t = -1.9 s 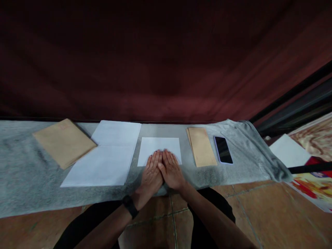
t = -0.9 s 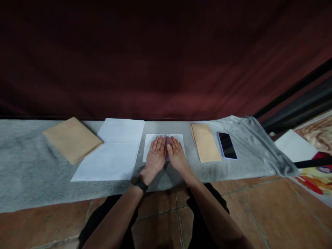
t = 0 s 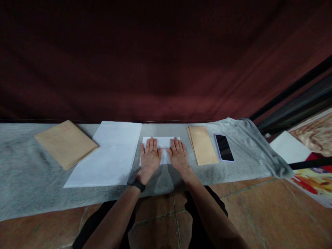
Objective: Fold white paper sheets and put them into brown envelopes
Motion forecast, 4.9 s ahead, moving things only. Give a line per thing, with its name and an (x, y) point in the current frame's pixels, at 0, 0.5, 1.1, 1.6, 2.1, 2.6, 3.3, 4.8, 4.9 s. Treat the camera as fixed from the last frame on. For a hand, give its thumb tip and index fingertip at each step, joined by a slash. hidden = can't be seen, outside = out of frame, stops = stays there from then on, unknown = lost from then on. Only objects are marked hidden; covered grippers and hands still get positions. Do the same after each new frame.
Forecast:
left hand: (160, 150)/(156, 140) (154, 152)/(151, 144) (160, 151)/(158, 141) (156, 153)/(150, 143) (165, 168)/(163, 154) (165, 171)/(156, 155) (162, 166)/(162, 155) (155, 154)/(153, 149) (153, 153)/(148, 148)
right hand: (168, 149)/(172, 141) (178, 149)/(181, 140) (166, 150)/(168, 141) (173, 150)/(179, 141) (167, 163)/(168, 150) (174, 162)/(176, 149) (177, 152)/(179, 143) (178, 148)/(177, 146) (178, 149)/(178, 146)

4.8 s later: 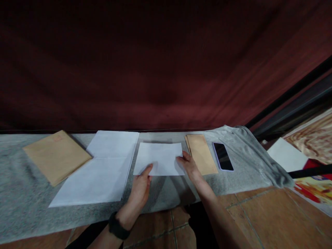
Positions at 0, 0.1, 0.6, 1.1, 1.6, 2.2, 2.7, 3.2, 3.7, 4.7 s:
folded white paper sheet: (159, 159) (163, 159) (162, 168) stops
left hand: (153, 165)/(150, 160) (151, 165)/(146, 158) (144, 177)/(138, 162) (161, 173)/(164, 158) (158, 168)/(154, 156) (160, 179)/(160, 164) (153, 180)/(148, 166) (161, 168)/(162, 155) (153, 165)/(148, 154) (154, 181)/(148, 166)
right hand: (176, 158)/(176, 156) (177, 159)/(176, 156) (179, 165)/(178, 155) (161, 166)/(160, 157) (165, 167)/(170, 154) (164, 175)/(166, 160) (169, 174)/(174, 160) (161, 165)/(162, 156) (168, 164)/(174, 152) (170, 173)/(176, 160)

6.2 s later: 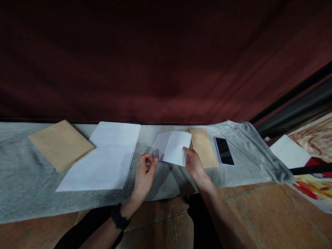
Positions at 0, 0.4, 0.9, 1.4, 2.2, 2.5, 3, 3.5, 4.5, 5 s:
folded white paper sheet: (169, 147) (171, 148) (166, 151) (164, 159) stops
left hand: (157, 157)/(154, 157) (155, 155)/(151, 149) (154, 155)/(154, 145) (149, 158)/(152, 149) (165, 167)/(156, 152) (168, 165)/(162, 151) (164, 157)/(164, 147) (160, 153)/(157, 143) (149, 175)/(160, 165) (143, 172)/(156, 162)
right hand: (183, 148)/(185, 147) (178, 154)/(179, 148) (182, 152)/(179, 151) (179, 161)/(181, 165) (171, 159)/(173, 148) (172, 157)/(173, 146) (166, 156)/(166, 147) (168, 153)/(170, 144) (180, 162)/(173, 154) (181, 171)/(173, 158)

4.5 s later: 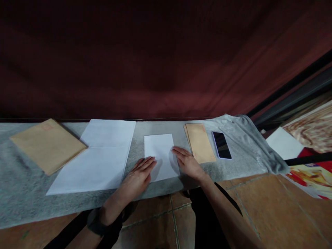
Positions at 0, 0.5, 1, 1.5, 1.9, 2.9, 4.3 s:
folded white paper sheet: (160, 156) (160, 157) (160, 152) (159, 155) (158, 154) (157, 150) (158, 149)
left hand: (146, 173)/(157, 163) (140, 170)/(153, 159) (145, 165)/(153, 160) (148, 170)/(151, 167) (148, 167)/(147, 173) (146, 151)/(144, 149) (162, 155)/(159, 144)
right hand: (178, 159)/(170, 151) (179, 167)/(170, 155) (177, 167)/(169, 157) (172, 164)/(168, 163) (171, 161)/(168, 162) (170, 148)/(172, 142) (156, 158)/(155, 145)

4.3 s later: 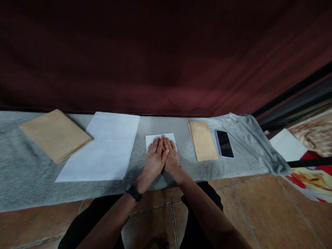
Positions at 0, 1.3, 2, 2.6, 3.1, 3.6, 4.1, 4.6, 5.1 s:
folded white paper sheet: (161, 144) (161, 144) (160, 144) (161, 145) (159, 143) (163, 140) (162, 151) stops
left hand: (165, 150)/(162, 139) (162, 149)/(163, 137) (160, 154)/(155, 141) (163, 156)/(162, 145) (165, 151)/(166, 144) (157, 145)/(154, 142) (149, 158)/(145, 145) (162, 160)/(164, 144) (159, 158)/(156, 144)
right hand: (159, 153)/(158, 140) (161, 144)/(161, 136) (169, 146)/(172, 136) (174, 144)/(174, 141) (176, 136)/(171, 140) (172, 142)/(173, 139) (173, 147)/(174, 138) (157, 156)/(158, 144) (163, 157)/(165, 144)

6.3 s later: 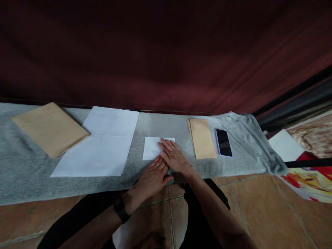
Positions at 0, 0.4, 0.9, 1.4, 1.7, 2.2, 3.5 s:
left hand: (172, 177)/(171, 161) (164, 164)/(167, 153) (160, 155)/(160, 142) (164, 156)/(161, 142) (159, 151)/(157, 139) (159, 159)/(162, 145) (174, 181)/(172, 163)
right hand: (161, 153)/(158, 144) (166, 147)/(165, 137) (164, 159)/(162, 148) (171, 153)/(170, 141) (172, 150)/(172, 139) (161, 160)/(162, 146) (158, 151)/(155, 143)

